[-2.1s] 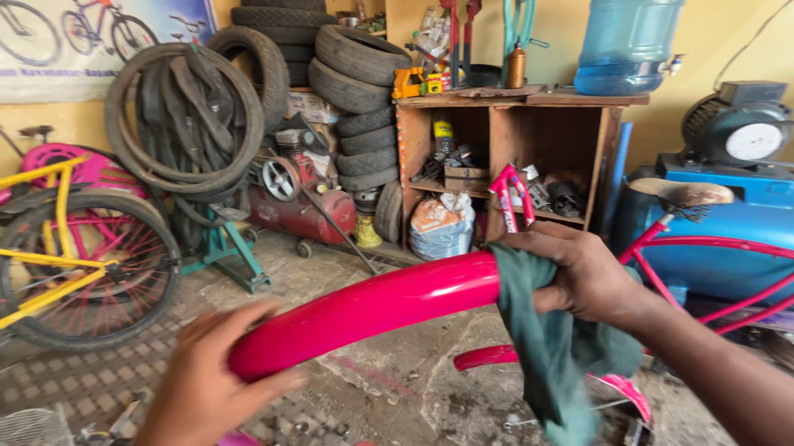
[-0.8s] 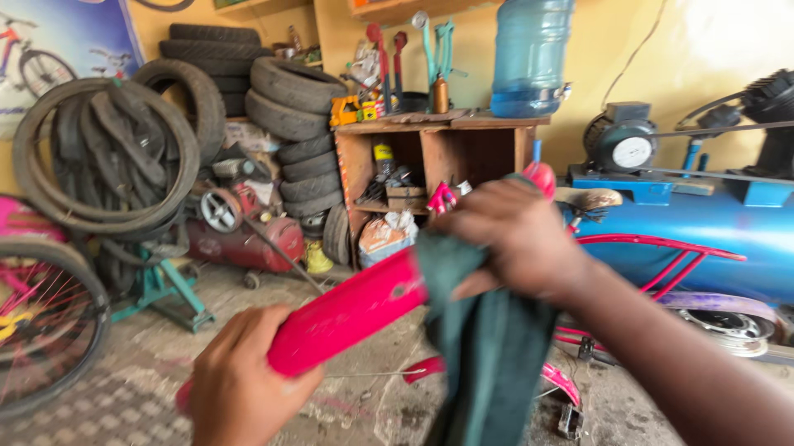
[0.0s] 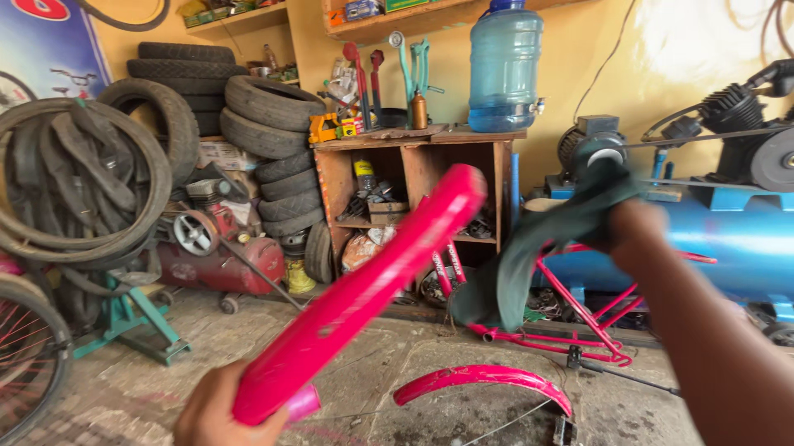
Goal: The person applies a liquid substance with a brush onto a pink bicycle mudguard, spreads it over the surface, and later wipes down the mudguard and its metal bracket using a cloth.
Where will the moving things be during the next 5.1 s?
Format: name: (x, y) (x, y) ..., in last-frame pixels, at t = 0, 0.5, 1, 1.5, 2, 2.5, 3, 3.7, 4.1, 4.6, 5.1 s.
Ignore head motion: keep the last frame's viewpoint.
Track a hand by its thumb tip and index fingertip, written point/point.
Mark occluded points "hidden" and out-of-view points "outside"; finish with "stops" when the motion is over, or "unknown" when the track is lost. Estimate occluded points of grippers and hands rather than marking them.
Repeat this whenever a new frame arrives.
pink bicycle mudguard with metal stays: (329, 325) (447, 210) (370, 361) (356, 389) (323, 343) (352, 376) (383, 377) (412, 371) (368, 325) (353, 293) (287, 259)
dark green cloth: (546, 235) (417, 320) (482, 261) (464, 330) (461, 189) (438, 393) (492, 396) (492, 407) (519, 297) (482, 278) (391, 259)
left hand: (282, 390)/(250, 362) (336, 370)/(309, 356) (341, 407)/(314, 371) (295, 403)/(296, 380) (289, 418)/(267, 384) (339, 423)/(322, 371) outside/(610, 366) (410, 410)/(391, 345) (360, 362)/(342, 336) (350, 353)/(324, 324) (308, 343)/(285, 325)
right hand: (597, 212)/(597, 188) (423, 358)/(402, 288) (477, 163)/(474, 148) (469, 253)/(488, 232) (479, 161)/(490, 162) (436, 351)/(386, 285) (464, 369)/(444, 321) (458, 387)/(447, 322) (592, 239)/(592, 240) (521, 219)/(480, 222) (394, 192)/(398, 174)

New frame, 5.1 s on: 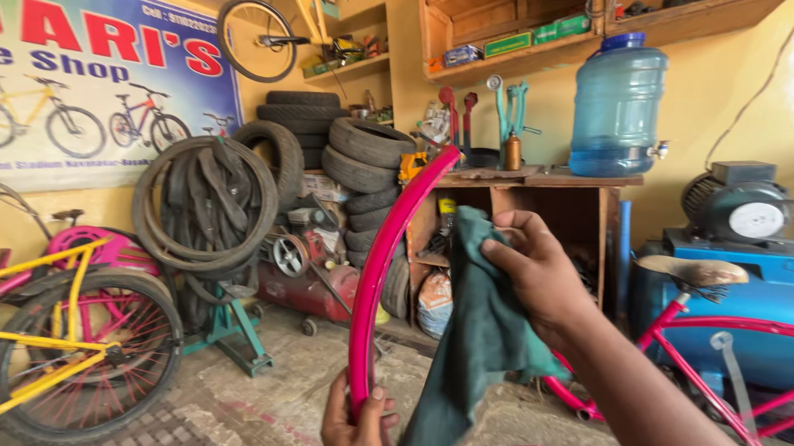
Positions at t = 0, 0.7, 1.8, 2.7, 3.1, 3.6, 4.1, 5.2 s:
pink bicycle mudguard with metal stays: (368, 297) (380, 162) (291, 279) (337, 304) (320, 304) (351, 325) (331, 308) (293, 312)
dark green cloth: (478, 316) (384, 262) (329, 297) (377, 273) (356, 335) (384, 275) (366, 290) (338, 417)
left hand: (380, 389)/(359, 365) (395, 379)/(378, 337) (374, 369)/(352, 356) (375, 372)/(372, 360) (350, 379)/(358, 352) (365, 384)/(377, 382) (357, 380)/(369, 364) (338, 388)/(342, 374)
right hand: (486, 244)/(492, 224) (367, 309)/(379, 277) (349, 396)/(334, 365) (381, 257)/(408, 211) (344, 354)/(348, 372) (408, 274)/(373, 278) (364, 289)/(338, 295) (362, 429)/(366, 387)

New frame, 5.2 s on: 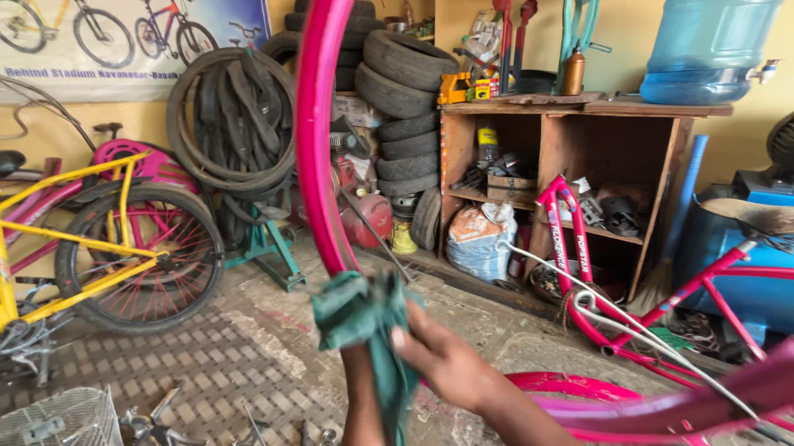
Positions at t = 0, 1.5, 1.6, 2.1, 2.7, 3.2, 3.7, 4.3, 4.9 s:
pink bicycle mudguard with metal stays: (325, 229) (320, 249) (334, 247) (322, 219) (331, 231) (314, 230) (311, 227) (402, 221) (361, 223)
dark green cloth: (370, 328) (433, 400) (424, 409) (434, 396) (463, 401) (511, 400) (548, 395) (513, 401) (512, 395)
left hand: (369, 303)/(373, 290) (396, 315)/(378, 305) (391, 308)/(377, 308) (397, 293)/(380, 299) (396, 299)/(388, 306) (376, 293)/(366, 299) (377, 285)/(380, 286) (457, 290)/(445, 284) (407, 289)/(421, 290)
right hand: (393, 340)/(395, 304) (452, 418)/(423, 374) (446, 413)/(420, 373) (447, 402)/(422, 351) (465, 411)/(445, 352) (548, 410)/(523, 344) outside/(529, 409) (519, 430)/(502, 404) outside/(506, 383)

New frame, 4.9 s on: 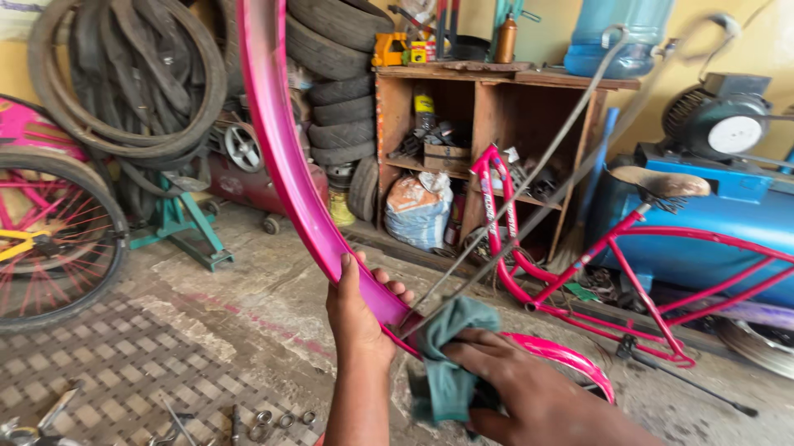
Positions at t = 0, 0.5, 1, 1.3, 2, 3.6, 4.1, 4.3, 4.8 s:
pink bicycle mudguard with metal stays: (295, 186) (255, 174) (263, 176) (294, 160) (258, 151) (278, 162) (251, 149) (238, 148) (274, 157)
dark green cloth: (453, 353) (450, 373) (509, 370) (439, 296) (605, 236) (497, 305) (569, 285) (601, 274) (618, 330)
left hand: (348, 255)/(362, 256) (322, 256)/(337, 263) (326, 253)/(331, 263) (351, 248)/(350, 256) (316, 252)/(311, 259) (346, 253)/(320, 255) (330, 255)/(304, 243) (312, 257)/(288, 247) (324, 256)/(314, 260)
right hand: (471, 418)/(448, 343) (472, 428)/(434, 354) (527, 368)/(486, 334) (450, 337)/(420, 312) (623, 233)/(615, 196) (500, 342)/(488, 299) (565, 302)/(547, 283) (630, 291)/(618, 276) (640, 311)/(654, 266)

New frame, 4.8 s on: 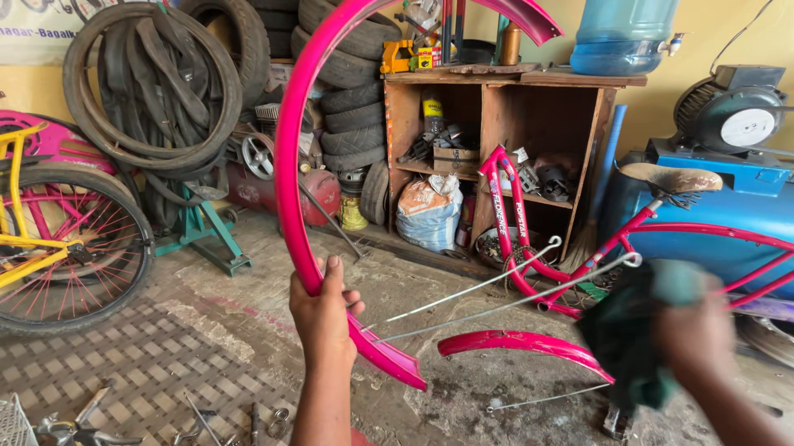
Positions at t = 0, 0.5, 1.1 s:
pink bicycle mudguard with metal stays: (287, 167) (306, 154) (293, 163)
dark green cloth: (630, 328) (527, 302) (672, 327)
left hand: (335, 259)/(326, 264) (339, 256)/(334, 266) (338, 266)/(341, 274)
right hand: (652, 309)/(665, 263) (515, 311)/(503, 292) (729, 279)/(699, 268)

